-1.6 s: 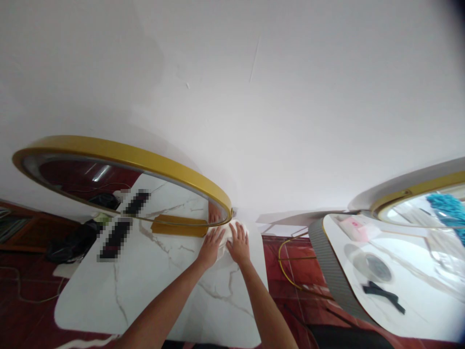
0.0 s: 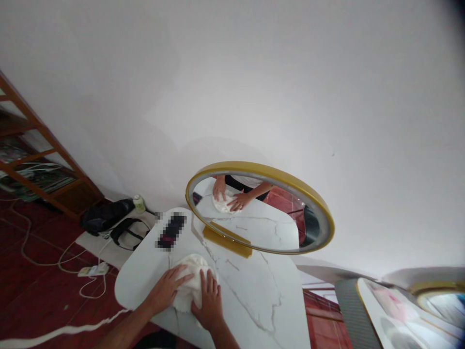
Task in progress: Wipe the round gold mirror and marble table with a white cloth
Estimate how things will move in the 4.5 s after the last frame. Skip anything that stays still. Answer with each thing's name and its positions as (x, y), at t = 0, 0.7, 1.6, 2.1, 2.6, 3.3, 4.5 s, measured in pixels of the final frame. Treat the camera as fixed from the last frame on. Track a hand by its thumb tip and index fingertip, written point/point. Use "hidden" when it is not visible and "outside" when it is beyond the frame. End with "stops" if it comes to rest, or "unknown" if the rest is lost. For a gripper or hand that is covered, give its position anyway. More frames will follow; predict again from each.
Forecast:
white cloth: (192, 279) (189, 248) (161, 288) (161, 284) (228, 326) (199, 281) (196, 255)
left hand: (172, 290)/(192, 275) (174, 256)/(191, 242) (141, 301)/(161, 281) (142, 295)/(158, 275) (203, 347)/(224, 323) (182, 285)/(197, 270) (184, 258)/(195, 242)
right hand: (196, 300)/(204, 273) (193, 266)/(201, 243) (160, 319)/(174, 278) (161, 312)/(174, 273) outside/(240, 323) (199, 312)/(210, 275) (197, 281)/(206, 255)

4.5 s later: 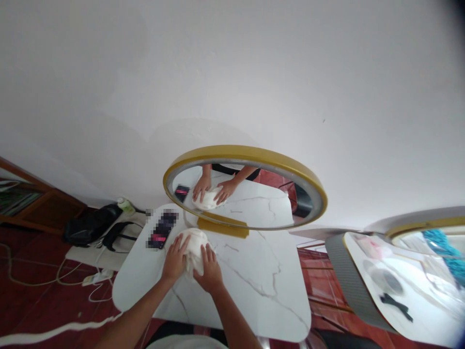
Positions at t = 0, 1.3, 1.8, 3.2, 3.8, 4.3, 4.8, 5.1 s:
white cloth: (193, 248) (219, 255) (219, 293) (222, 295) (199, 260) (200, 258) (202, 287) (210, 287)
left hand: (181, 254)/(190, 236) (205, 266)/(219, 251) (202, 313)/(218, 290) (207, 307)/(218, 290) (183, 268)/(198, 256) (186, 269)/(200, 255) (185, 298)/(201, 282) (195, 296)/(209, 282)
right hand: (198, 272)/(203, 246) (224, 275)/(223, 250) (229, 327)/(225, 292) (234, 325)/(229, 291) (204, 284)/(205, 257) (207, 278)/(207, 255) (212, 317)/(210, 285) (221, 316)/(218, 283)

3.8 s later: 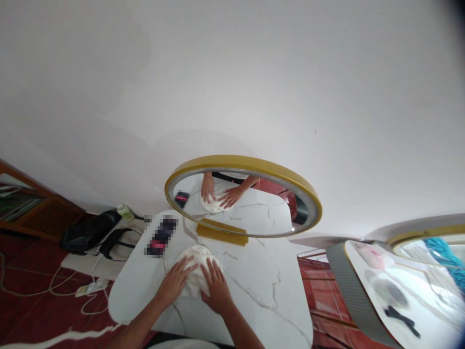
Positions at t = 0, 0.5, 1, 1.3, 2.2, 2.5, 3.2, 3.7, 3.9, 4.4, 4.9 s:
white cloth: (197, 269) (198, 266) (200, 297) (208, 297) (263, 294) (269, 261) (282, 258) (290, 310) (284, 317) (237, 307) (193, 301)
left hand: (181, 277)/(197, 263) (184, 278)/(198, 263) (183, 308)/(199, 292) (193, 306)/(207, 291) (245, 302)/(263, 290) (256, 267)/(270, 257) (269, 266)/(282, 253) (273, 321)/(293, 308) (266, 330)/(289, 318) (218, 320)/(238, 307) (177, 309)/(192, 294)
right hand: (202, 293)/(204, 265) (205, 288)/(205, 263) (210, 330)/(208, 295) (218, 329)/(216, 292) (275, 326)/(269, 294) (278, 276)/(274, 257) (292, 269)/(289, 251) (300, 331)/(298, 306) (294, 343)/(293, 317) (244, 334)/(245, 305) (199, 335)/(202, 296)

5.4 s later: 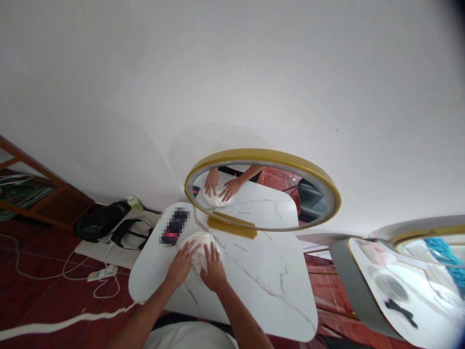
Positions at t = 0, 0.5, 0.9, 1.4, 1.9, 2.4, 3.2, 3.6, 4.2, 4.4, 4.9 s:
white cloth: (199, 250) (202, 255) (215, 287) (226, 255) (230, 284) (238, 279) (246, 292) (243, 274) (231, 289) (228, 294) (218, 264)
left hand: (186, 260)/(200, 246) (184, 267)/(200, 252) (194, 298)/(215, 281) (210, 261)/(225, 249) (214, 296)/(230, 278) (221, 289)/(238, 275) (228, 301)/(245, 287) (226, 281)/(242, 269) (213, 299)/(230, 282) (208, 306)/(227, 290) (200, 271)/(216, 258)
right hand: (205, 271)/(207, 246) (212, 278)/(209, 252) (229, 317)/(224, 284) (236, 273)/(233, 249) (244, 308)/(240, 280) (252, 304)/(246, 276) (260, 320)/(255, 288) (258, 298)/(252, 268) (245, 316)/(240, 284) (243, 329)/(237, 291) (229, 285)/(226, 258)

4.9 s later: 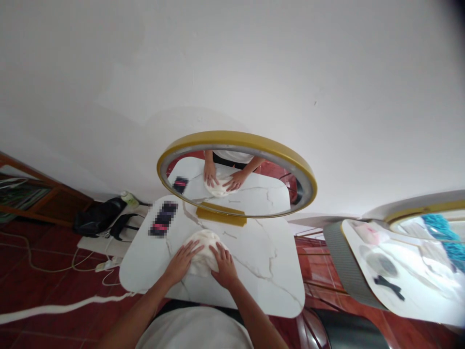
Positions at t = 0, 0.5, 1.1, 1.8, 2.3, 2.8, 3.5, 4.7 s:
white cloth: (204, 252) (200, 241) (176, 267) (159, 265) (202, 271) (208, 253) (217, 268) (239, 248)
left hand: (187, 260)/(202, 247) (183, 252)/(199, 237) (158, 278)/(174, 261) (146, 279)/(159, 259) (184, 282)/(199, 264) (191, 263)/(206, 247) (199, 282)/(214, 264) (226, 255)/(237, 242)
right hand: (215, 271)/(212, 246) (210, 258)/(208, 236) (187, 295)/(186, 261) (171, 292)/(167, 259) (216, 299)/(210, 268) (222, 275)/(217, 249) (234, 294)/(227, 264) (254, 267)/(248, 242)

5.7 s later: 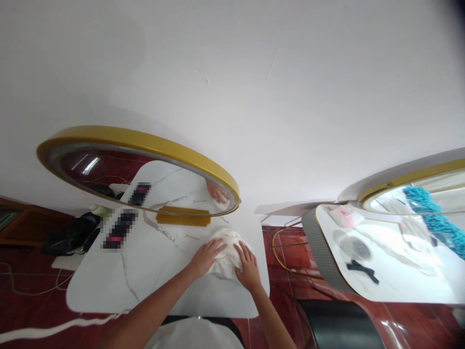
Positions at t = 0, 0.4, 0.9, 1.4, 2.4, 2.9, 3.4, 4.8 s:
white cloth: (227, 252) (234, 225) (241, 233) (238, 278) (145, 283) (146, 261) (236, 242) (165, 169)
left hand: (214, 257)/(227, 245) (222, 228)/(233, 218) (229, 242)/(241, 228) (220, 291)/(237, 272) (128, 295)/(139, 268) (139, 266)/(149, 246) outside (49, 154)/(55, 128)
right hand: (242, 269)/(237, 245) (247, 235)/(241, 217) (256, 245)/(250, 226) (252, 297)/(250, 272) (150, 310)/(155, 274) (146, 270)/(153, 246) (232, 244)/(260, 229) (175, 178)/(163, 153)

